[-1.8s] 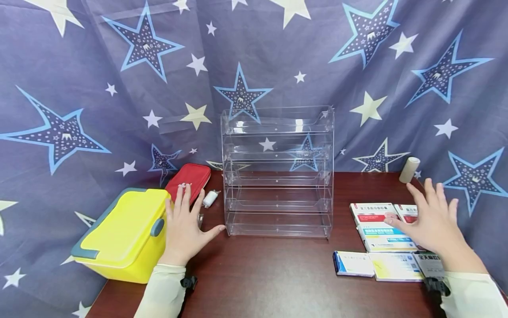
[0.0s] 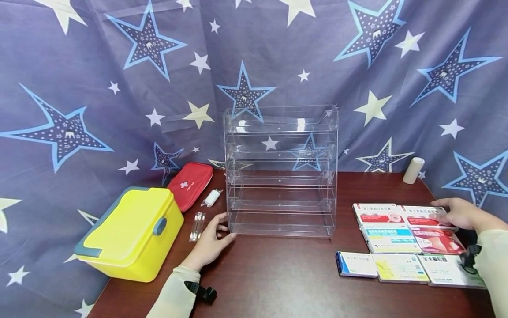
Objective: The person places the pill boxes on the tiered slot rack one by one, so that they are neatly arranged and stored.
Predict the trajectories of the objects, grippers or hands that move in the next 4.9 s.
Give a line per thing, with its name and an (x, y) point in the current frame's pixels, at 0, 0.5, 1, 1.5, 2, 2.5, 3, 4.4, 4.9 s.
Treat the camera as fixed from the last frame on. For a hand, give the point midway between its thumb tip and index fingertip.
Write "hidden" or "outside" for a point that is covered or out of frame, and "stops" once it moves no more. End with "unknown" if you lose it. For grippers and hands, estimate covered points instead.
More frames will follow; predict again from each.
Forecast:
white and red pill box: hidden hidden (427, 212) (423, 175) (353, 109) (286, 102) (261, 116) (255, 117) (255, 117)

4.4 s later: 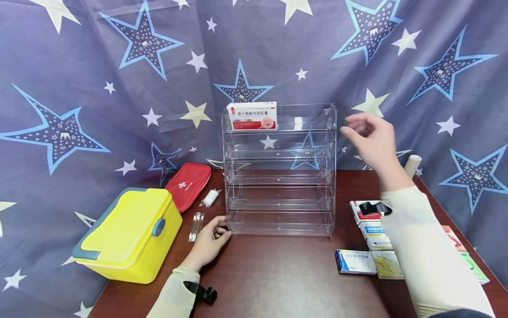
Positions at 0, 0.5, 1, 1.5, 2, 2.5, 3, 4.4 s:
white and red pill box: (367, 212) (367, 212) (367, 212) (367, 212) (378, 212) (380, 209) (382, 202) (313, 82)
right hand: (339, 124) (371, 172) (380, 196) (379, 202) (379, 204) (382, 204) (392, 196) (332, 83)

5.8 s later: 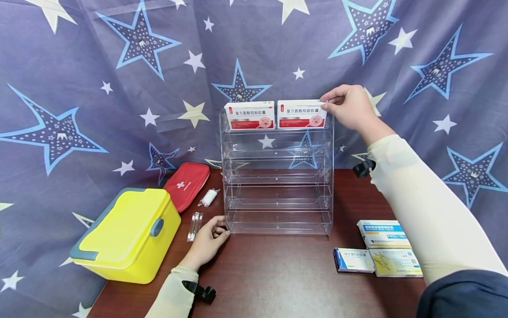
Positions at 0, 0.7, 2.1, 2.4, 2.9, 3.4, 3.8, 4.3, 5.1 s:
right hand: (316, 103) (321, 102) (428, 213) (433, 219) (433, 225) (436, 228) (438, 228) (437, 225) (448, 219)

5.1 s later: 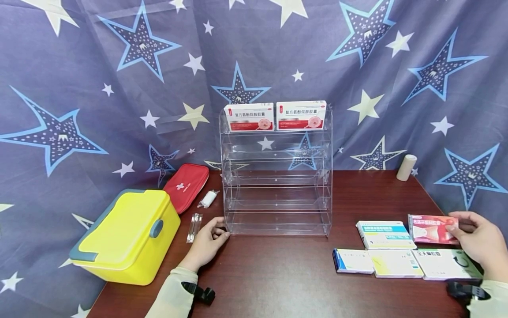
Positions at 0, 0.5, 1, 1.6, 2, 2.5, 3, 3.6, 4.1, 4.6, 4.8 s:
red pill box: (433, 230) (435, 209) (390, 146) (284, 132) (257, 139) (257, 138) (249, 145) stops
right hand: (446, 220) (452, 203) (409, 142) (296, 125) (269, 132) (267, 131) (259, 137) (260, 138) (280, 141) (356, 181) (379, 198)

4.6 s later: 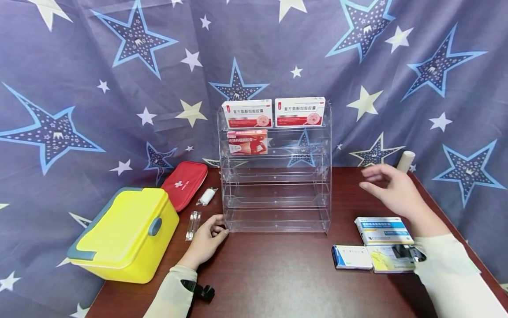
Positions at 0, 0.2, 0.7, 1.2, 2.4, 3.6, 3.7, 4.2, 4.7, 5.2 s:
white pill box with blue and yellow stripes: (383, 231) (383, 231) (383, 231) (387, 232) (389, 226) (392, 212) (392, 206) (380, 156) (316, 117) (300, 127)
right hand: (355, 178) (378, 195) (388, 218) (390, 223) (399, 217) (404, 206) (406, 202) (400, 155) (336, 113) (314, 118)

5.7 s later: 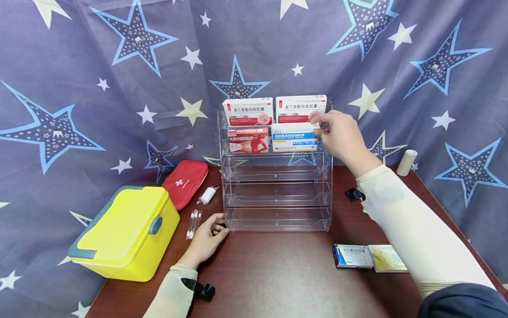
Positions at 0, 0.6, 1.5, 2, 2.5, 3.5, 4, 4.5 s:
white and green pill box: (440, 260) (440, 260) (440, 260) (440, 260) (440, 260) (449, 262) (451, 262) hidden
right hand: (306, 126) (307, 128) (333, 136) (400, 208) (434, 240) (445, 254) (456, 251) unknown

